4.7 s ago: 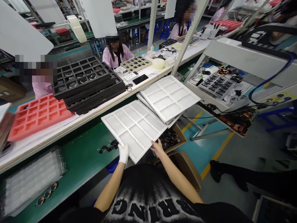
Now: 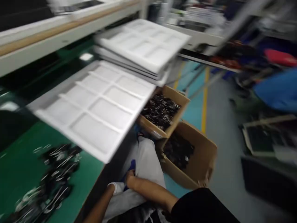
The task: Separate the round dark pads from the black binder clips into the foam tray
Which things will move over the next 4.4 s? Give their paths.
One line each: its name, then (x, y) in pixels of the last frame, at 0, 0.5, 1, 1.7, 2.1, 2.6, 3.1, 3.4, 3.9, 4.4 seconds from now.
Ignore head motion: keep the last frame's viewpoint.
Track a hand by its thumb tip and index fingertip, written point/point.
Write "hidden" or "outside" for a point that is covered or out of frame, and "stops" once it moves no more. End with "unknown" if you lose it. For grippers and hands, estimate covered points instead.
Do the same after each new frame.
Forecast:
cardboard box of round dark pads: (188, 155) (188, 155) (191, 150) (193, 150) (189, 151) stops
handful of round dark pads: hidden hidden hidden hidden hidden hidden (181, 139) (182, 141) (196, 147) (221, 154)
right hand: (119, 163)/(119, 168) (177, 173)/(174, 164) (183, 170)/(184, 168) (185, 168)/(186, 166) (187, 154)/(185, 154) (188, 139)/(191, 142) (185, 138)/(186, 141) (185, 139)/(183, 140) (196, 144)/(197, 145) (221, 154)/(222, 152)

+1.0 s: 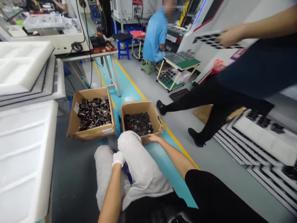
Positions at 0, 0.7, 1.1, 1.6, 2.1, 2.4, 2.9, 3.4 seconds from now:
handful of round dark pads: hidden hidden hidden hidden (137, 120) (138, 120) (142, 117) (141, 111)
left hand: (126, 156)/(125, 155) (141, 141)/(139, 134) (134, 119)/(132, 120) (132, 115)/(130, 117) unknown
right hand: (145, 139)/(145, 137) (145, 136)/(146, 134) (144, 125)/(144, 126) (140, 115)/(143, 115) (138, 117)/(141, 118) (138, 118)/(139, 119) (140, 116)/(141, 115) (139, 111)/(141, 109)

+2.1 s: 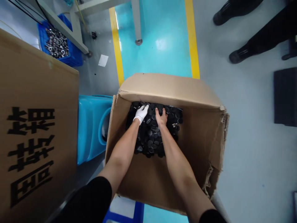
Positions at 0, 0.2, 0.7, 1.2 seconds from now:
handful of round dark pads: (152, 113) (153, 117) (158, 154) hidden
right hand: (156, 109)/(161, 109) (155, 114)/(155, 114) (153, 156)/(160, 148) unknown

